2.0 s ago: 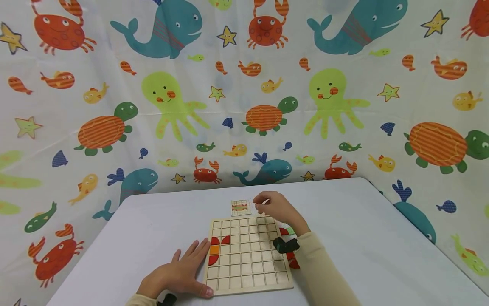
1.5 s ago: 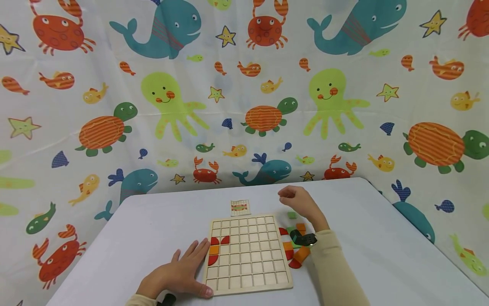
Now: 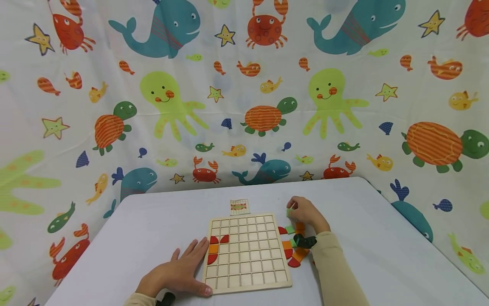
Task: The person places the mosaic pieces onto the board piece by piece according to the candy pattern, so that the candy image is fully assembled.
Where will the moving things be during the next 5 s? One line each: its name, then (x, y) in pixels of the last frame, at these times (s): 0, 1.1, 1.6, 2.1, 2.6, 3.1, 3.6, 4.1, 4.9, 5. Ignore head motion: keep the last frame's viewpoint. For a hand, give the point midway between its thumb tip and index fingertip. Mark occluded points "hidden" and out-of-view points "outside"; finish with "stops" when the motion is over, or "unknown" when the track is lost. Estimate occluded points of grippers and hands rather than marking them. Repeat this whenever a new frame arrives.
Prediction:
light green square tile: (290, 212) (258, 212) (247, 218) (234, 229) (226, 243) (223, 246) stops
right hand: (285, 213) (254, 212) (243, 217) (229, 229) (221, 241) (219, 244) (218, 247) (218, 248) (232, 232) (238, 227)

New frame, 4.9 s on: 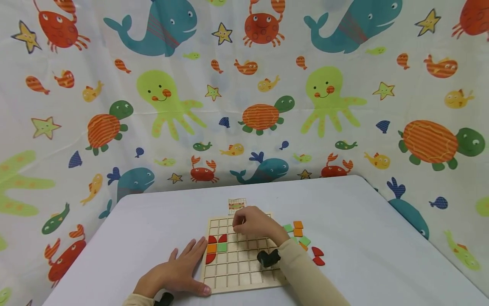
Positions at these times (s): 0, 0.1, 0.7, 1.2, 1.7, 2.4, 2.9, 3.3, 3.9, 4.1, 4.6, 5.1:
red quarter-circle tile: (281, 229) (281, 229) (281, 229) (279, 228) (278, 227) (252, 225) (235, 237) (227, 244) (223, 254) stops
right hand: (230, 231) (237, 226) (273, 221) (275, 232) (274, 229) (246, 224) (230, 235) (222, 243) (217, 254) (217, 254) (218, 255) (217, 259)

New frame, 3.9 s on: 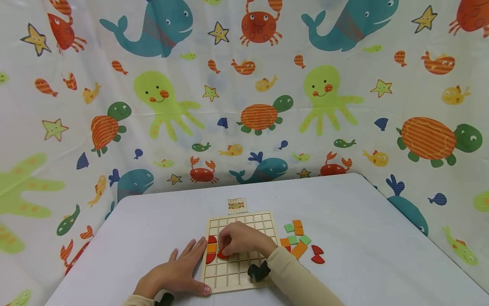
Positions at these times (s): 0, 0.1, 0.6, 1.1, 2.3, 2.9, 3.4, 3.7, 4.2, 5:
orange square tile: (297, 224) (297, 224) (297, 224) (297, 224) (297, 224) (297, 224) (297, 224) (297, 224) (296, 223) (270, 214)
right hand: (217, 254) (217, 254) (218, 255) (217, 259) (240, 223) (265, 205) (287, 214) (293, 223) (294, 225) (265, 215)

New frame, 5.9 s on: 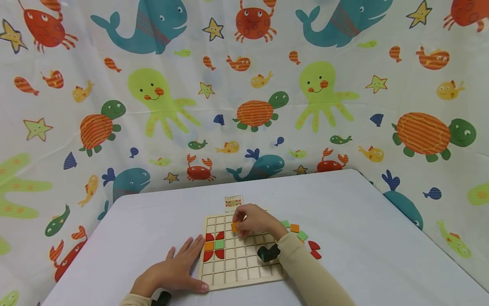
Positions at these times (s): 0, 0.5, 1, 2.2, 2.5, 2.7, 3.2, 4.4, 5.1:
orange square tile: (235, 227) (230, 232) stops
light green square tile: (285, 224) (285, 224) (285, 224) (285, 224) (285, 224) (285, 224) (285, 224) (273, 210) (256, 214)
right hand: (230, 228) (227, 232) (223, 233) (224, 233) (230, 225) (239, 219) (268, 216) (268, 210) (252, 214)

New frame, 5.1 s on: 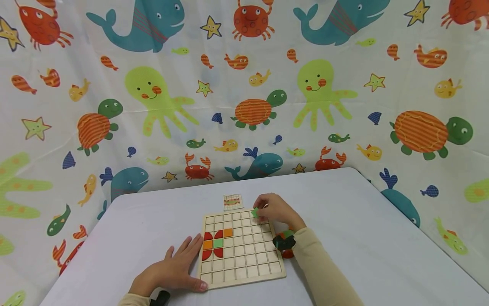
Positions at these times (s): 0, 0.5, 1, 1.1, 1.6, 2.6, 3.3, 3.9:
light green square tile: (254, 213) (244, 220) (238, 225) (236, 226) (232, 233) (227, 241) stops
right hand: (251, 213) (239, 219) (234, 224) (233, 225) (228, 232) (222, 240) (223, 241) (252, 218)

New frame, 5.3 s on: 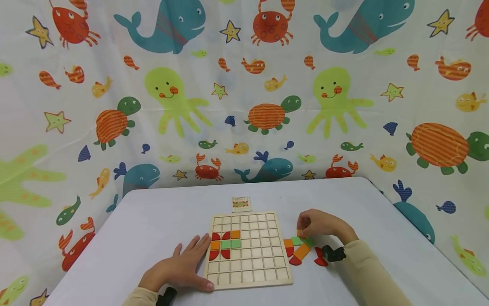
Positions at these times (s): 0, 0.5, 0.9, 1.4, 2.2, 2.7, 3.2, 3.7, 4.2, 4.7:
orange square tile: (300, 232) (300, 232) (295, 229) (283, 226) (257, 234) (243, 239) (237, 247) (236, 251) stops
right hand: (296, 235) (296, 235) (291, 232) (277, 226) (253, 233) (239, 239) (233, 247) (233, 250) (231, 252) (234, 248)

